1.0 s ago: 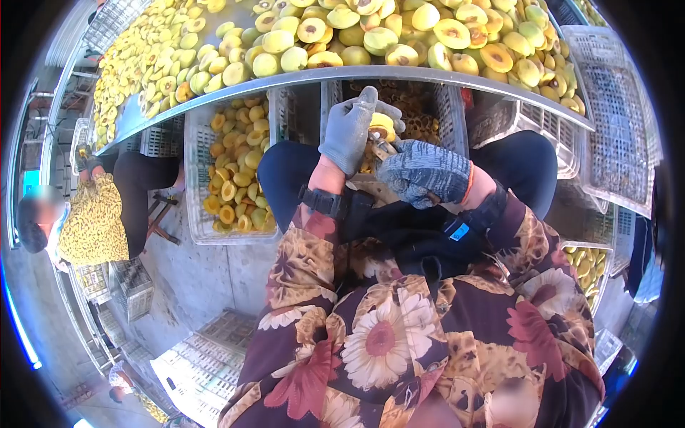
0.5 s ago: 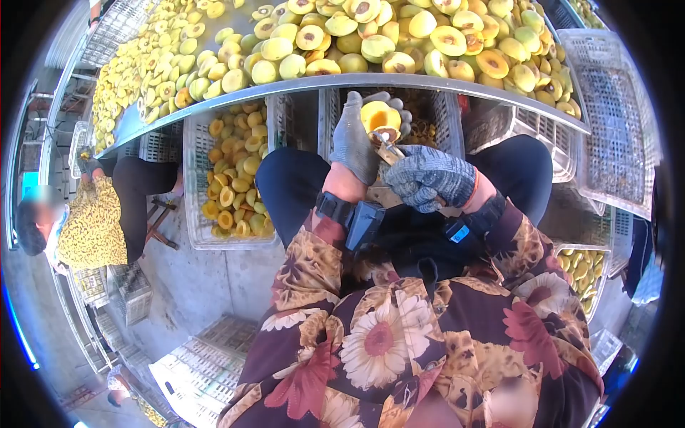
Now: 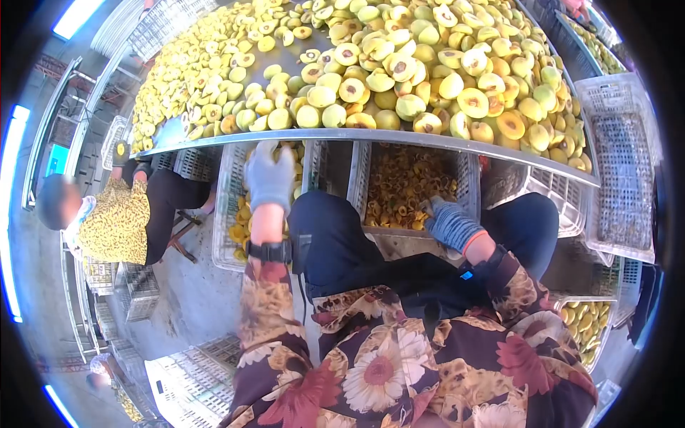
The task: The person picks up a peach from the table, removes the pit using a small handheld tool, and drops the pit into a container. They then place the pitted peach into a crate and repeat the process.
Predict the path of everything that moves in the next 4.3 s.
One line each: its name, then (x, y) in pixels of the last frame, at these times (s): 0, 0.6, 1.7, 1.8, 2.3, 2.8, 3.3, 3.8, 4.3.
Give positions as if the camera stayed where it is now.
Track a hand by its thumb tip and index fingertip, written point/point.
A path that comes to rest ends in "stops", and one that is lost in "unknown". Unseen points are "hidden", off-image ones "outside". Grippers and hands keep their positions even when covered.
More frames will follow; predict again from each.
small metal pitting tool: (427, 207) (443, 201) (406, 193) (404, 198) (400, 212) (409, 219) (442, 207) (442, 203) (427, 157)
left hand: (290, 150)/(279, 140) (360, 97)/(356, 83) (397, 179)/(398, 164) (387, 175)/(399, 169) (374, 160)/(404, 180) (380, 155)/(410, 162) (312, 159)/(299, 155) (342, 93)/(311, 80) (401, 178)/(379, 132)
right hand: (430, 220)/(433, 209) (440, 209)/(444, 199) (394, 213)/(404, 201) (397, 215)/(404, 200) (401, 232)/(398, 236) (412, 238)/(409, 240) (443, 217)/(449, 206) (442, 214)/(448, 206) (416, 169)/(410, 170)

